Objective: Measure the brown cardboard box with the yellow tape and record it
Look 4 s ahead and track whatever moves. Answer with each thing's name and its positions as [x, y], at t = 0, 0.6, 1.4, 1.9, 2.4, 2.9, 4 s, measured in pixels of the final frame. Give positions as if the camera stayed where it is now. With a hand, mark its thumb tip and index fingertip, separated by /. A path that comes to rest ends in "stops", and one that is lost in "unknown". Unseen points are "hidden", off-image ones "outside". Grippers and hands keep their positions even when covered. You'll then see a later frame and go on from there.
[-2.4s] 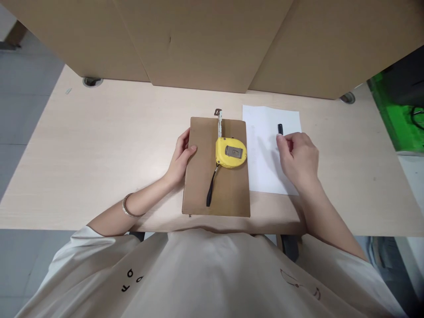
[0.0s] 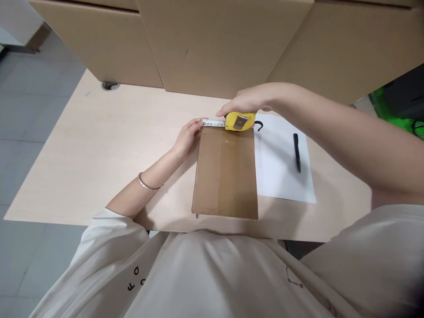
yellow tape measure: [240, 122] [242, 123] [275, 131] [276, 131] [271, 130] [274, 135] [294, 168]
left hand: [204, 121]/[209, 121] [206, 122]/[207, 125] [210, 121]/[209, 126] [200, 118]/[201, 116] [183, 199]/[181, 171] [188, 198]/[187, 180] [185, 131]/[195, 130]
right hand: [215, 118]/[226, 112] [224, 118]/[239, 118] [254, 127]/[261, 134] [254, 130]/[262, 129] [256, 121]/[255, 128] [264, 118]/[263, 128] [266, 156]/[279, 167]

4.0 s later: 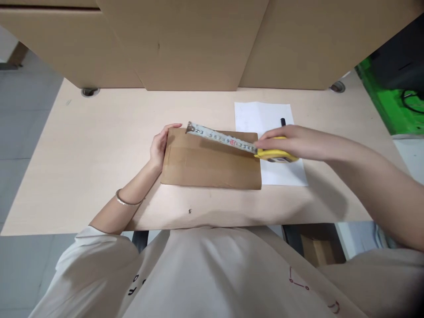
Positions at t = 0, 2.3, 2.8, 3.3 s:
brown cardboard box: [212, 159] [216, 160] [216, 160] [195, 131]
yellow tape measure: [276, 153] [279, 136] [282, 146] [283, 93]
left hand: [165, 129]/[178, 127] [170, 127]/[178, 135] [167, 144]/[174, 141] [154, 162]/[111, 109]
right hand: [248, 145]/[263, 154] [254, 139]/[270, 143] [260, 134]/[262, 146] [279, 61]/[270, 74]

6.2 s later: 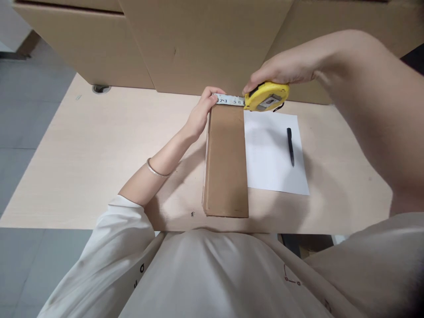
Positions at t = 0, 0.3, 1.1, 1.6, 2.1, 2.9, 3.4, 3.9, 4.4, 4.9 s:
brown cardboard box: [227, 157] [227, 157] [204, 165] [222, 170] stops
yellow tape measure: [267, 97] [267, 98] [257, 140] [235, 159] stops
black pen: [291, 147] [291, 147] [291, 147] [291, 147] [291, 145] [287, 156] [286, 160] stops
right hand: [237, 89]/[249, 97] [239, 86]/[248, 102] [251, 126]/[249, 134] [230, 147]/[235, 150] [281, 144]/[303, 151] [251, 161]/[262, 159] [251, 165]/[261, 165] stops

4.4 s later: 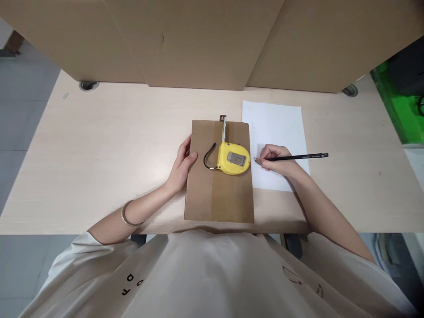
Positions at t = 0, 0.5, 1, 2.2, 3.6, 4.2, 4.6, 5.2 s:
yellow tape measure: [235, 159] [235, 159] [235, 159] [235, 159] [234, 158] [227, 174] [258, 152] [245, 121]
black pen: [293, 157] [291, 160] [290, 160] [290, 160] [279, 149] stops
right hand: [252, 162]/[265, 161] [253, 163]/[265, 162] [249, 162]/[261, 159] [249, 163]/[262, 165] [230, 165]/[237, 144] [220, 181]/[222, 164] [247, 163]/[247, 138] [228, 129]/[231, 128]

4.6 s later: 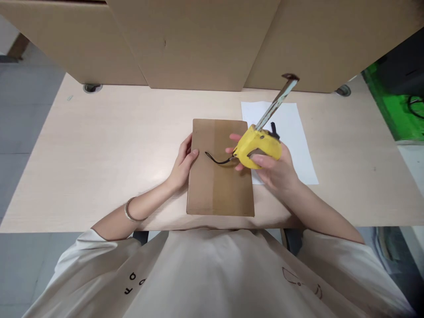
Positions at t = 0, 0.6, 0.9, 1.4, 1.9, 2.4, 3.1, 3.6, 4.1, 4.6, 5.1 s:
brown cardboard box: [220, 167] [220, 167] [220, 167] [220, 167] [220, 167] [220, 167] [220, 167] [220, 167] [220, 167] [210, 152] [219, 154]
yellow tape measure: [257, 148] [243, 118] [227, 117] [218, 118] [220, 118] [279, 120] [274, 125] [275, 126] [266, 120] [276, 129] [299, 181]
left hand: [197, 149]/[196, 134] [193, 145]/[194, 134] [183, 125]/[184, 121] [194, 117]/[201, 120] [196, 119]/[201, 122] [198, 120]/[201, 123] [200, 120]/[204, 122] [198, 120]/[204, 122] [191, 219]/[186, 175] [168, 173]/[171, 159] [182, 146]/[175, 124]
right hand: [246, 157]/[246, 135] [228, 125]/[230, 125] [200, 110]/[213, 119] [193, 118]/[203, 119] unknown

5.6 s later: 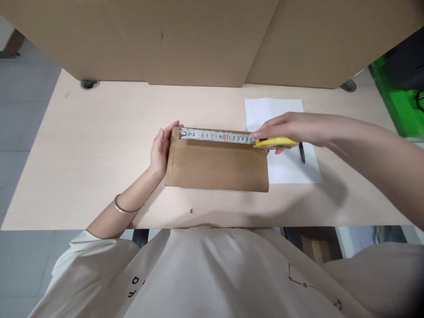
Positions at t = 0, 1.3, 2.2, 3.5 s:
brown cardboard box: [218, 160] [219, 161] [219, 161] [198, 134]
yellow tape measure: hidden [273, 132] [286, 138] [288, 86]
left hand: [163, 126]/[179, 123] [177, 125]/[180, 130] [176, 125]/[180, 130] [173, 173]/[132, 120]

